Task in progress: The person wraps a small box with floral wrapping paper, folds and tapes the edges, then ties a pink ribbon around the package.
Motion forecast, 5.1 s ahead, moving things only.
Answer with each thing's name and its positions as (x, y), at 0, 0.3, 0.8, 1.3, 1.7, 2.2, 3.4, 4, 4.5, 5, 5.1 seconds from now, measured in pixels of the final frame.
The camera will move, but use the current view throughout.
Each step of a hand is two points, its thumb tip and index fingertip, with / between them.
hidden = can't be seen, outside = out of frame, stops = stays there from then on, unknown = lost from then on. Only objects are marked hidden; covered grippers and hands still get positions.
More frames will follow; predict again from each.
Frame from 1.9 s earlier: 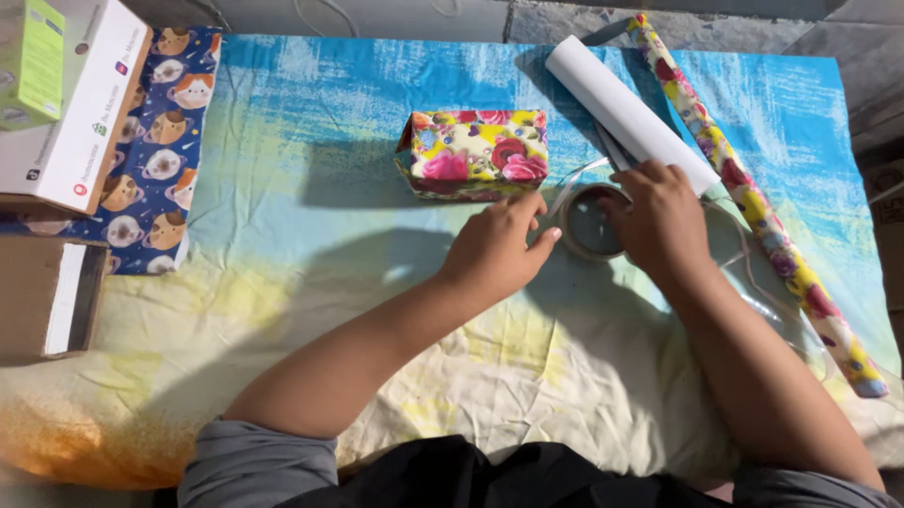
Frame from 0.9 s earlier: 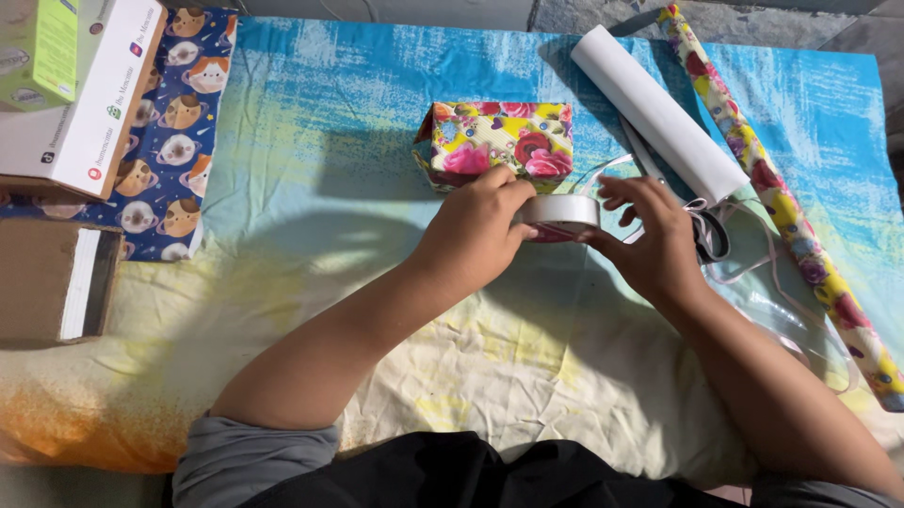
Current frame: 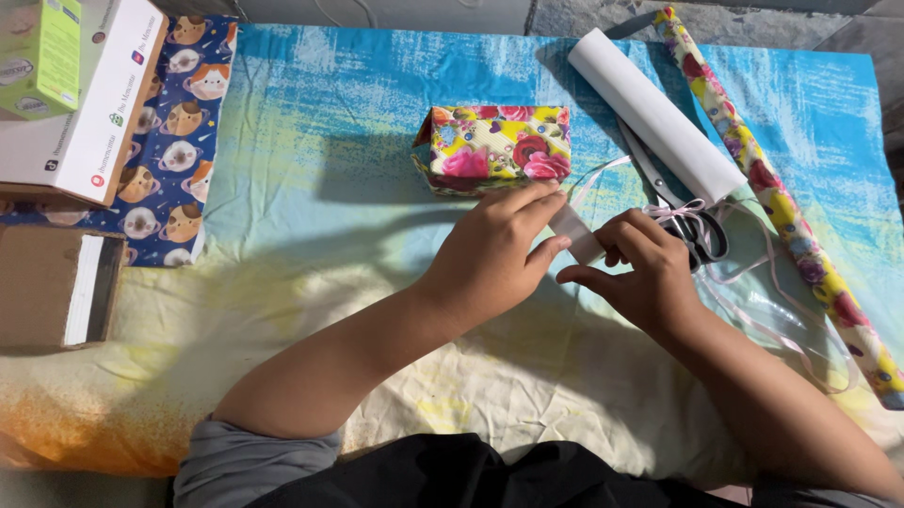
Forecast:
roll of clear tape: (572, 233) (564, 241) (557, 250) (564, 271) (577, 276) (587, 268) (590, 270) (560, 340) (566, 296) (594, 247) (593, 241)
left hand: (562, 243)/(562, 199) (554, 239)/(557, 211) (544, 243)/(565, 211) (558, 257)/(559, 246) (565, 259)/(566, 245) (558, 244)/(577, 228) (563, 237)/(562, 230) (541, 227)/(535, 223) (541, 239)/(542, 233) (572, 274)/(582, 218) (573, 268)/(573, 218)
right hand: (563, 274)/(600, 249) (560, 281)/(587, 254) (581, 237)/(569, 204) (587, 238)/(574, 218) (588, 234)/(577, 215) (596, 226)/(586, 207) (591, 234)/(582, 215) (572, 269)/(564, 260) (582, 273)/(569, 258) (607, 227)/(607, 222) (616, 216)/(609, 207)

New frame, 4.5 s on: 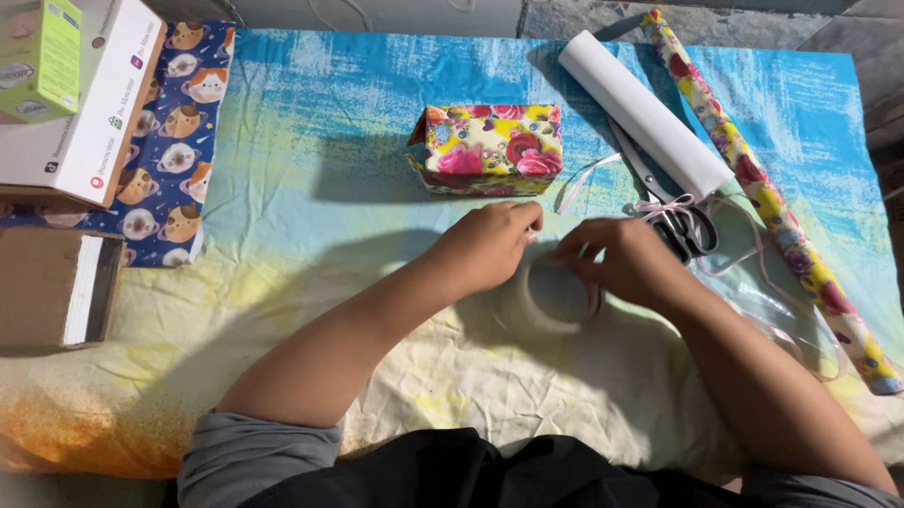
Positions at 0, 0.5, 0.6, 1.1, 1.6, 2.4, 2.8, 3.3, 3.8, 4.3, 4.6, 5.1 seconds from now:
roll of clear tape: (558, 291) (583, 242) (583, 235) (569, 210) (571, 216) (590, 216) (569, 230) (570, 254) (570, 250) (565, 242) (559, 256) (556, 288)
short pink ribbon: (664, 207) (664, 207) (664, 207) (664, 207) (664, 207) (664, 207) (664, 207) (664, 207) (664, 207) (664, 207) (652, 213) (614, 242)
left hand: (532, 235)/(533, 229) (562, 268)/(570, 212) (563, 261)/(562, 213) (541, 208)/(539, 184) (535, 205)/(527, 205) (541, 209)/(523, 203) (537, 206)/(528, 174) (551, 234)/(567, 175) (549, 225)/(548, 200) (564, 209)/(555, 200) (583, 211)/(572, 207) (585, 207)/(574, 202)
right hand: (573, 268)/(560, 253) (597, 223)/(597, 218) (605, 212)/(598, 203) (591, 225)/(586, 210) (589, 235)/(578, 207) (584, 240)/(583, 198) (561, 252)/(572, 208) (574, 221)/(566, 209) (578, 226)/(574, 215) (670, 199)/(661, 179) (660, 212)/(653, 199) (625, 262)/(620, 254)

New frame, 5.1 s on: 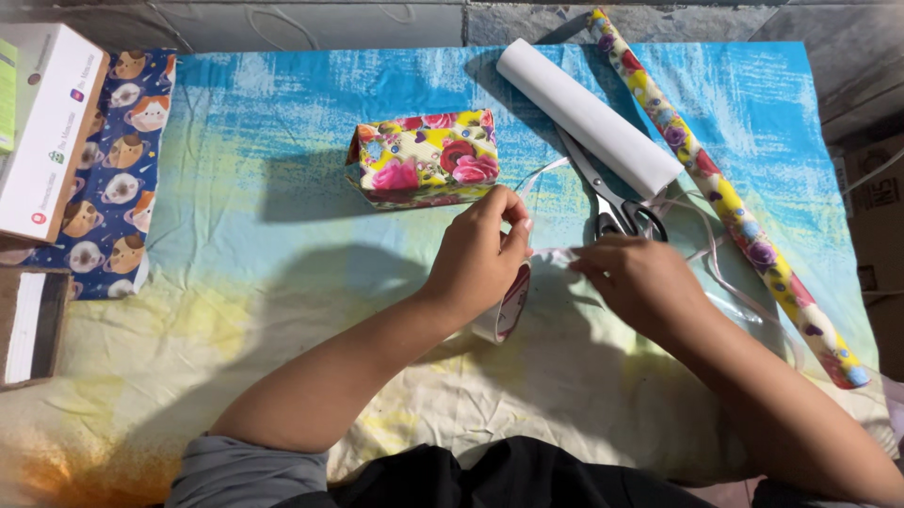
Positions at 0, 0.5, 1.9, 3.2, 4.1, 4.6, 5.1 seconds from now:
roll of clear tape: (506, 305) (501, 297) (488, 281) (481, 287) (568, 248) (549, 261) (549, 261)
black-handled scissors: (609, 202) (606, 201) (602, 235) (570, 203) (532, 222) stops
left hand: (530, 220)/(520, 217) (522, 218)/(511, 214) (499, 187)/(498, 183) (487, 183)/(494, 185) (479, 172)/(473, 137) (470, 177)/(474, 138) (457, 164)/(446, 142)
right hand: (581, 272)/(577, 264) (615, 240)/(631, 210) (624, 281)/(613, 226) (587, 247)/(606, 199) (586, 221)/(598, 216) (511, 185)/(515, 158) (505, 162)/(498, 160)

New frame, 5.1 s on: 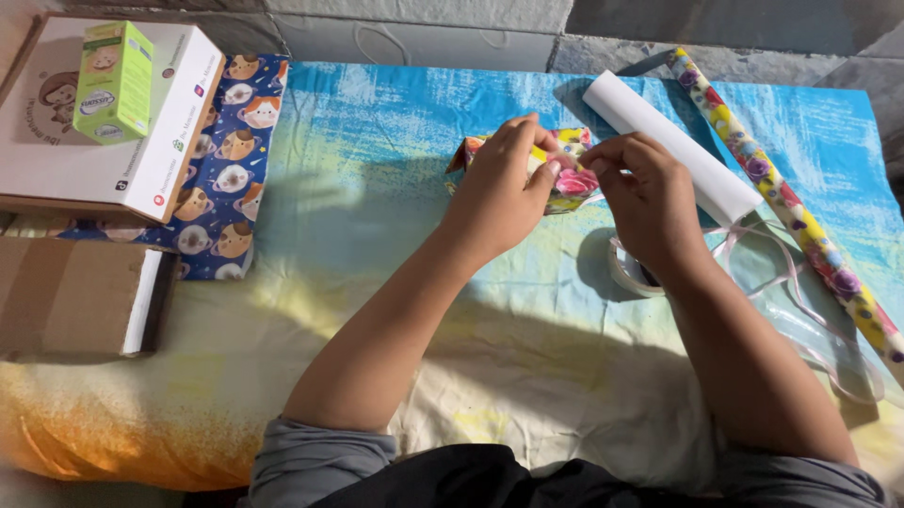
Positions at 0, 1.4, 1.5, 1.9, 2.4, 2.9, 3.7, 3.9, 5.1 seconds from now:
small box wrapped in floral paper: (523, 169) (566, 204) (576, 212) (586, 219) (586, 223) (595, 225) (602, 222) (601, 218) (589, 155)
left hand: (558, 166)/(550, 145) (558, 241)/(572, 166) (564, 242)/(581, 185) (578, 218)/(567, 205) (582, 216)/(583, 198) (598, 213)/(606, 207) (597, 218)/(620, 156) (592, 210)/(612, 148) (574, 215)/(554, 112)
right hand: (600, 168)/(592, 166) (631, 194)/(672, 151) (624, 186)/(664, 153) (615, 202)/(667, 146) (609, 212)/(646, 156) (617, 217)/(624, 210) (606, 213)/(621, 178) (602, 205)/(611, 170) (602, 203)/(631, 111)

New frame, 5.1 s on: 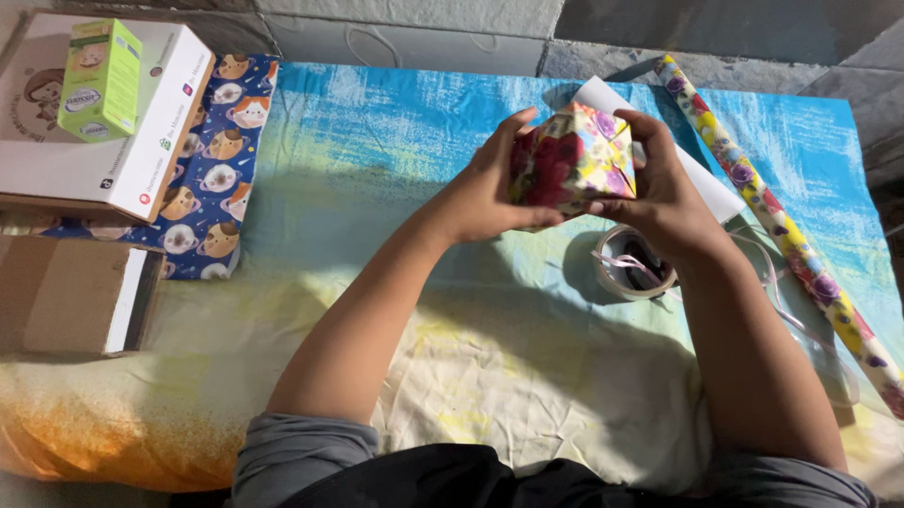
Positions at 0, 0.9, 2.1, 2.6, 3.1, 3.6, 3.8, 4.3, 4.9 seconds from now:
small box wrapped in floral paper: (573, 159) (519, 165) (507, 148) stops
short pink ribbon: (629, 261) (629, 261) (576, 261) (546, 240) (524, 200) (541, 252) (542, 245) stops
left hand: (559, 218)/(538, 117) (489, 198)/(469, 117) (573, 265)/(560, 234) (512, 221)/(517, 210) (461, 192)/(462, 176) (536, 249)/(529, 249) (529, 242)/(524, 241) (528, 242)/(516, 241) (515, 232)/(507, 237)
right hand: (587, 207)/(614, 116) (568, 203)/(578, 141) (573, 259)/(582, 252) (566, 246)/(561, 233) (598, 218)/(594, 212) (567, 254)/(557, 238) (573, 243)/(563, 227) (582, 240)/(578, 241) (578, 243)/(572, 248)

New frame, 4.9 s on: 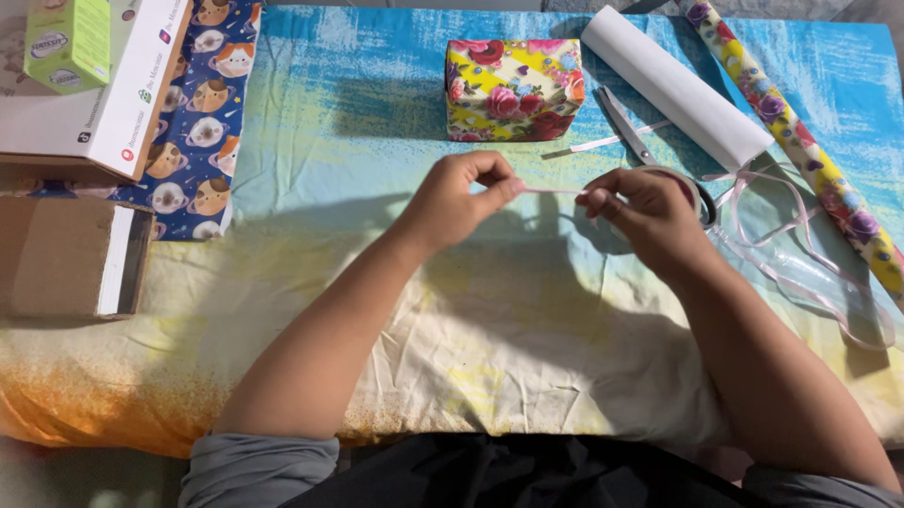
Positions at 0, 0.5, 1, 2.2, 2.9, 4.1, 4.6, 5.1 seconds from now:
short pink ribbon: (552, 190) (549, 192) (540, 187) (542, 181) (549, 169) (550, 202) (543, 183) (550, 189)
left hand: (521, 187)/(513, 192) (516, 182)/(513, 195) (523, 183)/(525, 180) (489, 160)/(490, 163) (519, 181)/(498, 197) (538, 200)/(534, 202) (508, 176)/(505, 181) (519, 182)/(514, 186)
right hand: (590, 198)/(584, 204) (591, 189)/(577, 156) (563, 189)/(558, 194) (586, 185)/(592, 188) (590, 178)/(587, 178) (561, 201)/(552, 203) (580, 186)/(578, 194) (591, 190)/(586, 200)

